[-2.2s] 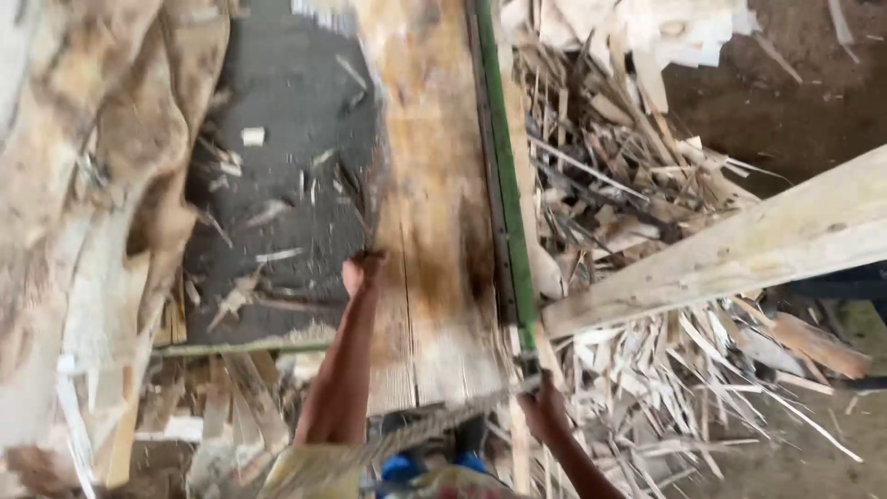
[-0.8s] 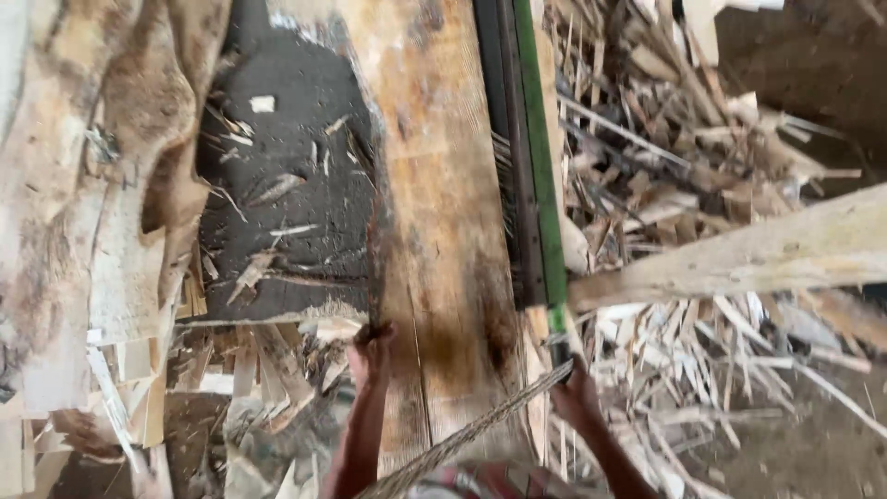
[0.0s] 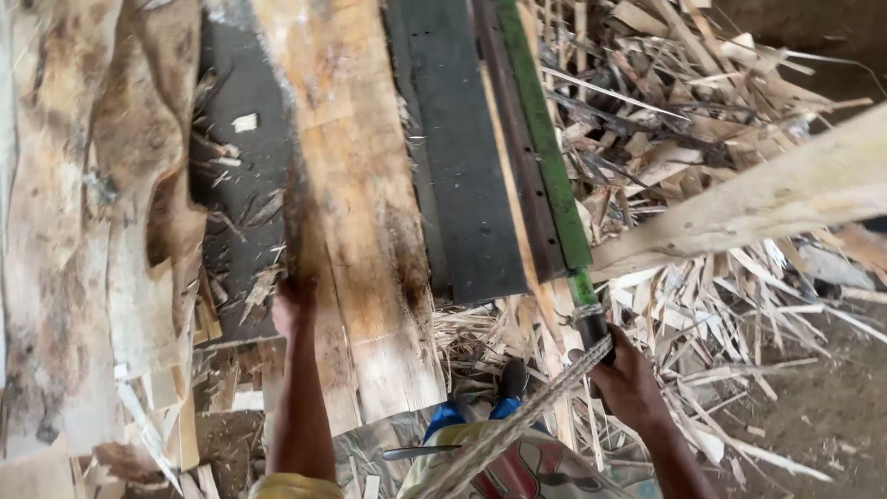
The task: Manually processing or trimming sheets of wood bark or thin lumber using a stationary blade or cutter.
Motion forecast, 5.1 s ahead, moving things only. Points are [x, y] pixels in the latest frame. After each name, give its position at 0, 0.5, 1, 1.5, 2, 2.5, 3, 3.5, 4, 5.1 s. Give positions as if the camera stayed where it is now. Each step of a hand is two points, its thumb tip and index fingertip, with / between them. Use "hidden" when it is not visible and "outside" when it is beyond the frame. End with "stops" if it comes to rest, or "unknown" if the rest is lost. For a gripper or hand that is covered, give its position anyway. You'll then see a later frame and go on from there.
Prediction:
long orange-brown veneer sheet: [353, 187] [357, 222] [368, 225] [253, 195] [294, 196] [303, 194] [249, 190] [253, 237] stops
curled tan veneer sheet with notched ends: hidden hidden hidden hidden hidden hidden [514, 197] [571, 183] [545, 104] [317, 150]
left hand: [317, 281]/[294, 284] [316, 300]/[303, 311] [359, 331]/[343, 335] [222, 297]/[215, 300] [353, 274]/[308, 264] [394, 272]/[356, 259] [324, 318]/[283, 308] [400, 341]/[385, 322] [417, 339]/[402, 315] [393, 391]/[387, 373]
right hand: [579, 356]/[588, 329] [608, 389]/[575, 375] unknown

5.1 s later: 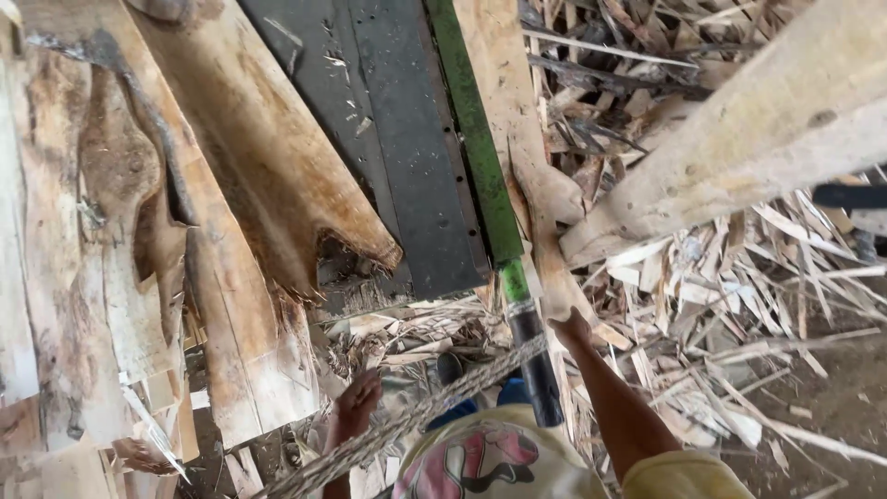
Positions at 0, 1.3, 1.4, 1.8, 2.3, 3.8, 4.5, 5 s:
curled tan veneer sheet with notched ends: [277, 146] [277, 146] [277, 146] [277, 146] [277, 146] [277, 146] [255, 168] [279, 159]
pale forked veneer sheet: [510, 132] [533, 145] [531, 161] [564, 214] [539, 219] [305, 156] [166, 232] [150, 242]
left hand: [375, 387]/[372, 369] [440, 285]/[447, 268] [459, 241]/[463, 216] [577, 165]/[573, 183] [552, 142]/[546, 126] [337, 281]/[329, 274] [148, 411]/[137, 405] [309, 280]/[296, 270]
right hand: [547, 320]/[574, 303] [605, 267]/[616, 242] [605, 286]/[618, 259] [599, 322]/[611, 286] [560, 320]/[572, 283] [581, 343]/[576, 327] [402, 310]/[406, 276] [417, 269]/[414, 264]

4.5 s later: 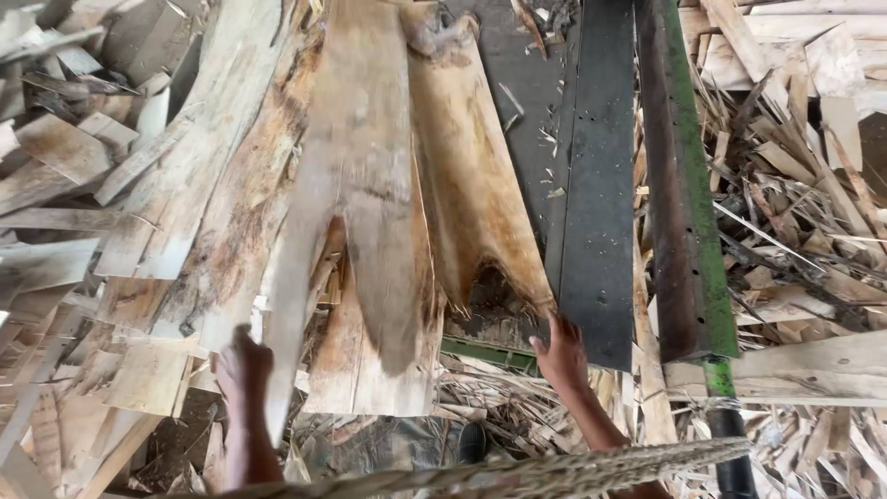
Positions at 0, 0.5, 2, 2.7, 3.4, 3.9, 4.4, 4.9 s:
green cutter blade lever with black handle: [679, 187] [679, 187] [679, 187] [679, 187] [699, 211] [689, 212] stops
curled tan veneer sheet with notched ends: [471, 166] [483, 169] [543, 217] [574, 216] [595, 201] [592, 201] [584, 204] [589, 197]
pale forked veneer sheet: [353, 187] [371, 185] stops
left hand: [264, 334]/[255, 325] [460, 277]/[447, 264] [515, 353]/[504, 334] [533, 338]/[512, 317] [541, 303]/[532, 289] [544, 302]/[532, 287] [538, 317]/[523, 309] [545, 300]/[530, 289]
right hand: [534, 338]/[550, 309] [556, 307]/[554, 302] [581, 390]/[577, 392] [631, 393]/[627, 389] [738, 417]/[714, 414] [697, 446]/[717, 414] [701, 461]/[721, 434] [695, 450]/[716, 421]

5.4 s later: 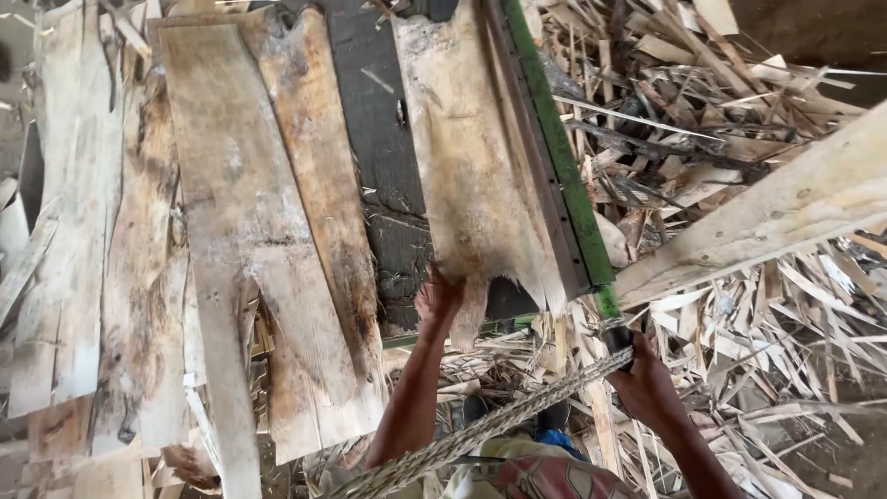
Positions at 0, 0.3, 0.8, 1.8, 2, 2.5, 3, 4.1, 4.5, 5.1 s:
curled tan veneer sheet with notched ends: [471, 159] [486, 160] [486, 160] [454, 184] [442, 215] [436, 214] [440, 207] [445, 195] [437, 213] [418, 274]
narrow veneer offcut strip: hidden hidden hidden [523, 239] [523, 239] [504, 226] [525, 197] hidden hidden hidden
left hand: [465, 277]/[442, 267] [626, 302]/[632, 292] [650, 345]/[652, 335] [451, 326]/[435, 321] [442, 368]/[428, 365] [503, 256]/[480, 234] [494, 256]/[477, 233] [508, 265]/[484, 237] [494, 282]/[478, 252] [448, 382]/[444, 354]
right hand: [609, 369]/[621, 338] [606, 366]/[621, 336] [594, 364]/[609, 353] [619, 362]/[614, 336] [587, 361]/[593, 337] [522, 317]/[529, 319] [576, 314]/[587, 312] [632, 419]/[645, 411] [591, 406]/[598, 398] [502, 307]/[513, 276]

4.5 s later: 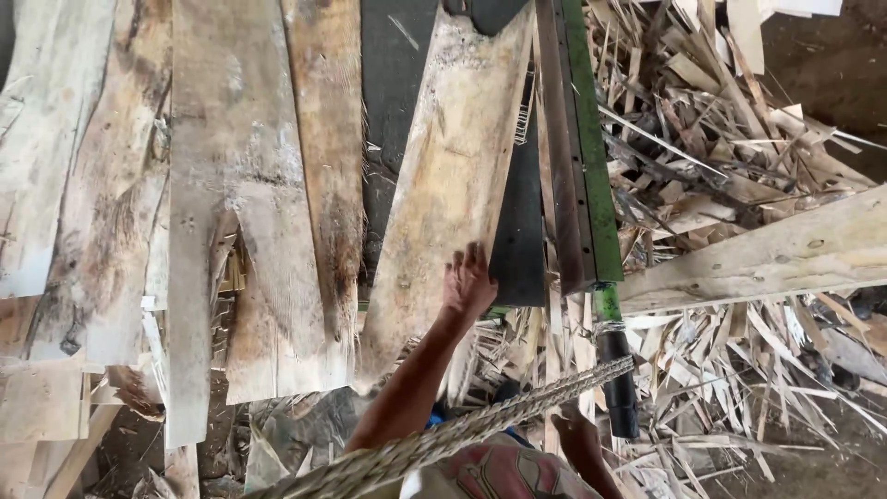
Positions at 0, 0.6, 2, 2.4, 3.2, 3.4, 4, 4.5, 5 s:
green cutter blade lever with black handle: [582, 152] [582, 152] [582, 152] [582, 152] [582, 152] [559, 136] [555, 150] [562, 156] [552, 157]
curled tan veneer sheet with notched ends: [446, 194] [421, 248] [337, 275] [228, 284] [269, 227] [290, 224] [346, 172] [353, 187] [348, 192]
left hand: [487, 276]/[478, 243] [422, 367]/[423, 339] unknown
right hand: [554, 415]/[562, 408] [491, 303]/[509, 274] [430, 216]/[425, 214] [348, 219]/[378, 196] [634, 366]/[607, 335] [639, 363]/[621, 339] [581, 356]/[604, 329] [578, 356]/[597, 334] [596, 372]/[605, 352]

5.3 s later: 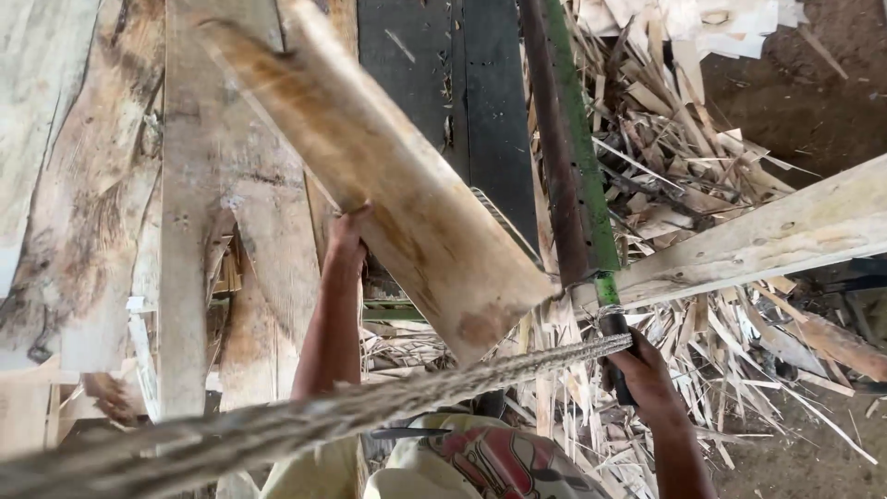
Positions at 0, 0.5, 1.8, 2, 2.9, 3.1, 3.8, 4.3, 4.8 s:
green cutter blade lever with black handle: [571, 152] [576, 143] [567, 144] [585, 133] [563, 149] stops
curled tan veneer sheet with notched ends: [388, 187] [426, 187] [495, 126] [496, 127] [466, 154] [460, 179] [407, 209] [442, 218] [418, 207]
left hand: [371, 204]/[365, 195] [424, 277]/[410, 244] [471, 183]/[462, 147] [471, 181]/[468, 150] [434, 236]/[419, 208] [425, 264]/[408, 236] [322, 279]/[320, 245] [474, 328]/[483, 342] [422, 307]/[428, 295]
right hand: [608, 341]/[604, 335] [600, 347]/[603, 333] [610, 328]/[608, 307] [614, 331]/[615, 306] [596, 344]/[602, 328] [592, 344]/[601, 333] [605, 341]/[618, 336] [601, 341]/[618, 336] [592, 344]/[600, 336]

